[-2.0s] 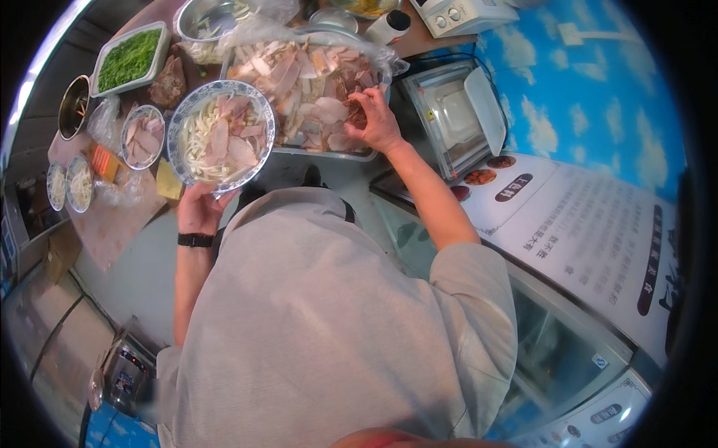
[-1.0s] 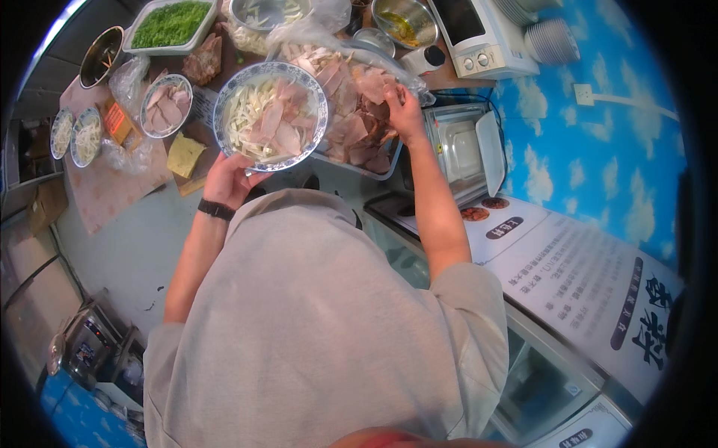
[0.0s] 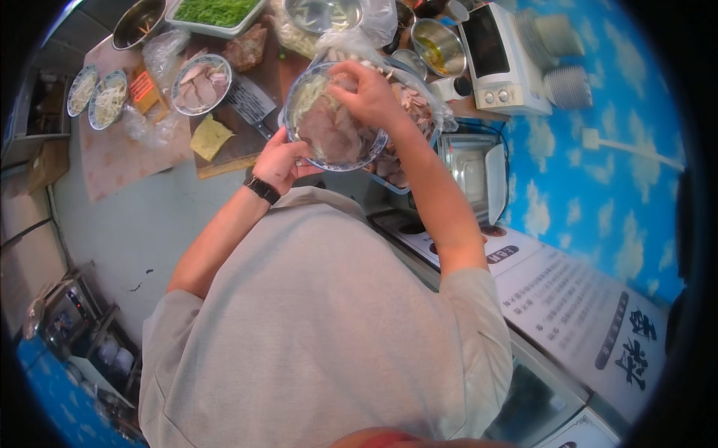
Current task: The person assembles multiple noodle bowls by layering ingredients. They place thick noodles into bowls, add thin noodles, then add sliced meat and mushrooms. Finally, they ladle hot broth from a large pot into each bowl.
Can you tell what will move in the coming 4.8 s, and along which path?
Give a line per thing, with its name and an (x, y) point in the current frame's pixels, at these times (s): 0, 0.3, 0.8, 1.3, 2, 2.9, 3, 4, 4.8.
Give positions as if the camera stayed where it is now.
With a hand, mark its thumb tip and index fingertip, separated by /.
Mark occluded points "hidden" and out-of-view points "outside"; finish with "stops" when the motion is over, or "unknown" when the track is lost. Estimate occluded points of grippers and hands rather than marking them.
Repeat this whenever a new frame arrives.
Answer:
blue-patterned noodle bowl: (335, 118) (334, 117) (339, 121) (335, 117) (331, 114) (334, 116) (334, 118) (329, 117) (175, 141)
handful of meat slices: (337, 112) (334, 109) (337, 116) (322, 116) (321, 114) (325, 119) (326, 120) (329, 120) (175, 141)
left hand: (309, 150)/(310, 124) (307, 149)/(310, 130) (309, 151)/(312, 127) (307, 153)/(308, 126) (302, 150)/(303, 124) (300, 152)/(305, 128) (300, 153)/(305, 128) (296, 153)/(299, 133) (190, 186)/(191, 165)
right hand: (331, 89)/(334, 76) (336, 97)/(329, 79) (334, 104)/(337, 76) (322, 124)/(329, 110) (325, 139)/(328, 123) (323, 151)/(320, 126) (331, 149)/(328, 125) (386, 124)/(385, 112) (218, 157)/(204, 147)

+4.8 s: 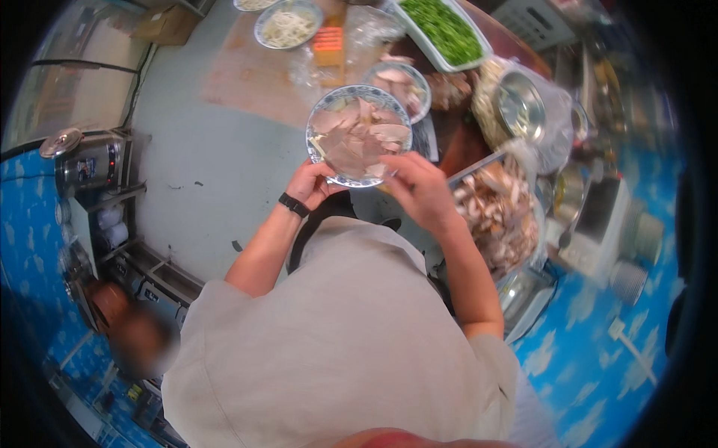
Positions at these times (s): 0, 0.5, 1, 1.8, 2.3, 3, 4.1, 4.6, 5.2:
blue-patterned noodle bowl: (359, 136) (286, 85) stops
blue-patterned noodle bowl: (288, 25) (288, 25) (275, 28) (358, 133) (467, 200) (475, 216) (491, 228) (488, 226) (485, 225)
handful of meat slices: (359, 136) (286, 85) stops
handful of meat slices: hidden hidden hidden hidden (506, 247) (511, 240) (512, 255) (518, 239) (487, 222)
left hand: (330, 173)/(339, 153) (257, 112)/(269, 103) (252, 44)/(258, 47) (286, 150)/(294, 123) (396, 190)/(409, 169) (399, 205)/(413, 184) (429, 217)/(441, 197) (432, 216)/(445, 195) (448, 227)/(460, 202)
right hand: (390, 183)/(385, 166) (491, 215)/(499, 202) (490, 264)/(516, 269) (507, 249)/(514, 243) (512, 249)/(516, 242) (504, 242)/(527, 239) (526, 255)/(522, 247) (524, 241)/(524, 244) (496, 226)/(498, 219)

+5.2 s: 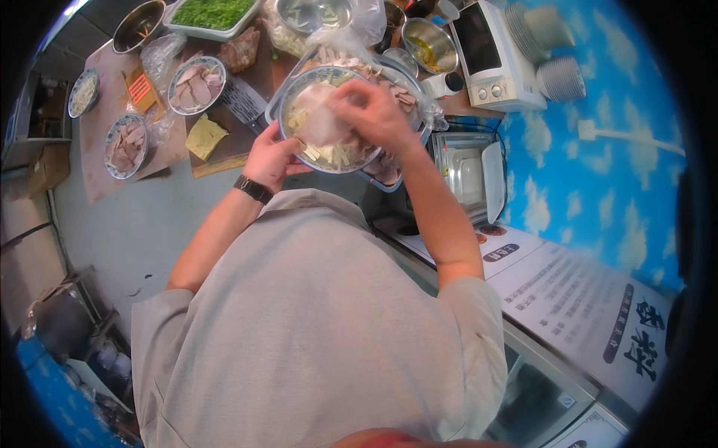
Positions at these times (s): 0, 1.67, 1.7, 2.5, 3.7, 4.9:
blue-patterned noodle bowl: (330, 119) (324, 111) (323, 111) (323, 117) (329, 122) (309, 123)
handful of meat slices: (325, 114) (327, 110) (326, 111) (321, 116) (331, 117) (310, 120)
left hand: (301, 148)/(302, 120) (295, 145)/(294, 121) (295, 146)/(294, 121) (294, 153)/(294, 124) (294, 154)/(298, 127) (285, 156)/(283, 135)
right hand: (333, 109)/(338, 104) (344, 137)/(344, 124) (346, 136)/(346, 123) (334, 126)/(341, 119) (370, 88)/(371, 79) (382, 125)/(379, 115)

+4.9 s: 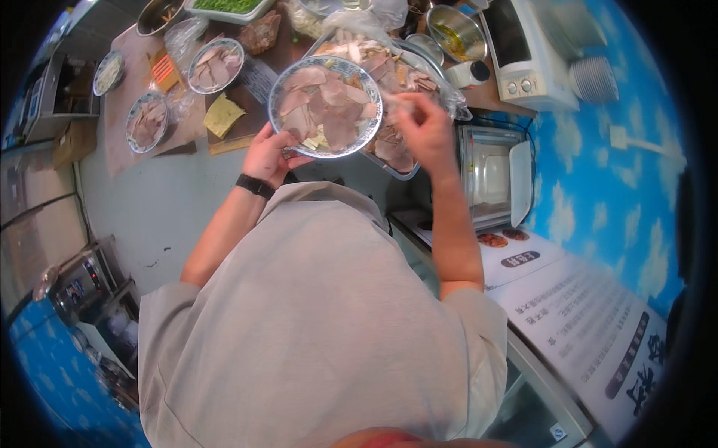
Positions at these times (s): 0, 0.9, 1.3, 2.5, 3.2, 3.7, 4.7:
blue-patterned noodle bowl: (325, 106) (254, 120) (184, 108) (144, 119) stops
blue-patterned noodle bowl: (108, 73) (108, 73) (108, 73) (108, 78) (77, 91) (220, 93) (349, 103)
handful of meat slices: (325, 104) (248, 117) (180, 116) (144, 119) stops
handful of meat slices: hidden hidden hidden hidden (395, 125) (403, 111) (349, 92)
left hand: (293, 140)/(294, 119) (224, 161)/(226, 141) (152, 145)/(154, 121) (106, 98)/(112, 95) (72, 126)/(81, 118) (184, 144)/(187, 122) (316, 127)/(323, 105)
right hand: (397, 112)/(395, 102) (250, 132)/(244, 119) (159, 98)/(153, 93) (391, 155)/(405, 150) (382, 142)/(414, 111) (392, 118)/(410, 97) (363, 92)/(368, 69)

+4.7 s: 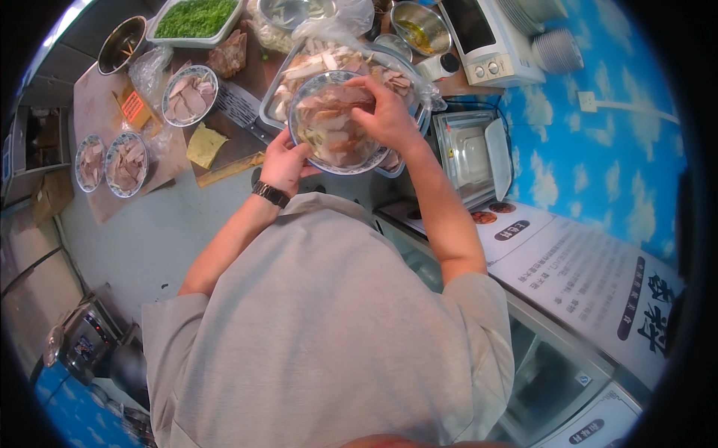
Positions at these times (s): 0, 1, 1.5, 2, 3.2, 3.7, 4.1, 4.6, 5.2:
blue-patterned noodle bowl: (340, 122) (334, 124) (333, 127) (332, 129) (283, 136) (307, 134) (313, 134) (313, 138) (316, 143)
handful of meat slices: (339, 112) (337, 122) (331, 127) (323, 130) (282, 134) (305, 134) (301, 133) (309, 138) (309, 142)
left hand: (310, 150)/(312, 127) (304, 153)/(303, 128) (304, 155)/(303, 131) (305, 155)/(298, 128) (256, 175)/(253, 153) (279, 166)/(277, 146) (287, 168)/(286, 146) (284, 170)/(284, 146) (286, 174)/(284, 149)
right hand: (352, 110)/(354, 87) (344, 103)/(356, 99) (344, 117)/(343, 108) (327, 129)/(334, 109) (386, 112)/(391, 105) (348, 116)/(349, 109) (309, 158)/(314, 133) (335, 135)/(340, 118) (338, 130)/(336, 116)

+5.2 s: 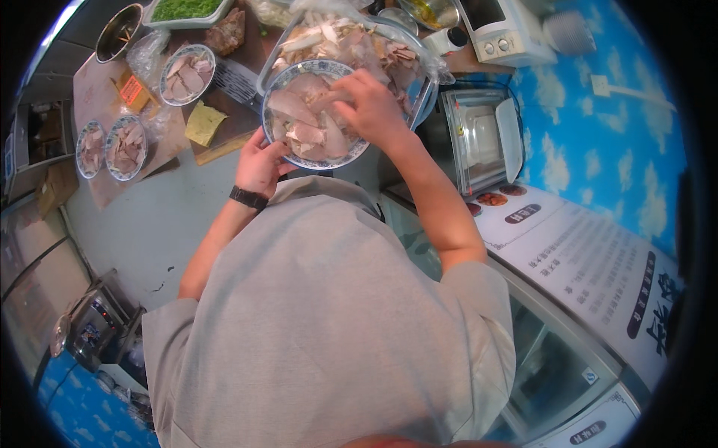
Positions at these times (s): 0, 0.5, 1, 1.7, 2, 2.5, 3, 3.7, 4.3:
blue-patterned noodle bowl: (317, 114) (306, 114) (307, 115) (306, 117) (309, 119) (289, 125) (168, 190) (149, 229) (139, 217)
handful of meat slices: (311, 114) (304, 114) (304, 115) (304, 117) (306, 121) (279, 133) (167, 192) (149, 230) (138, 218)
left hand: (286, 148)/(285, 123) (273, 147)/(273, 128) (275, 151)/(274, 130) (276, 155)/(274, 134) (284, 157)/(280, 136) (276, 163)/(265, 140) (167, 226)/(162, 214) (152, 259)/(148, 249) (140, 247)/(138, 236)
right hand: (340, 101)/(339, 87) (403, 95)/(406, 91) (386, 102)/(391, 100) (390, 134)/(395, 128) (400, 110)/(401, 106) (275, 138)/(266, 128) (149, 119)/(148, 117) (99, 132)/(102, 128) (106, 136)/(106, 132)

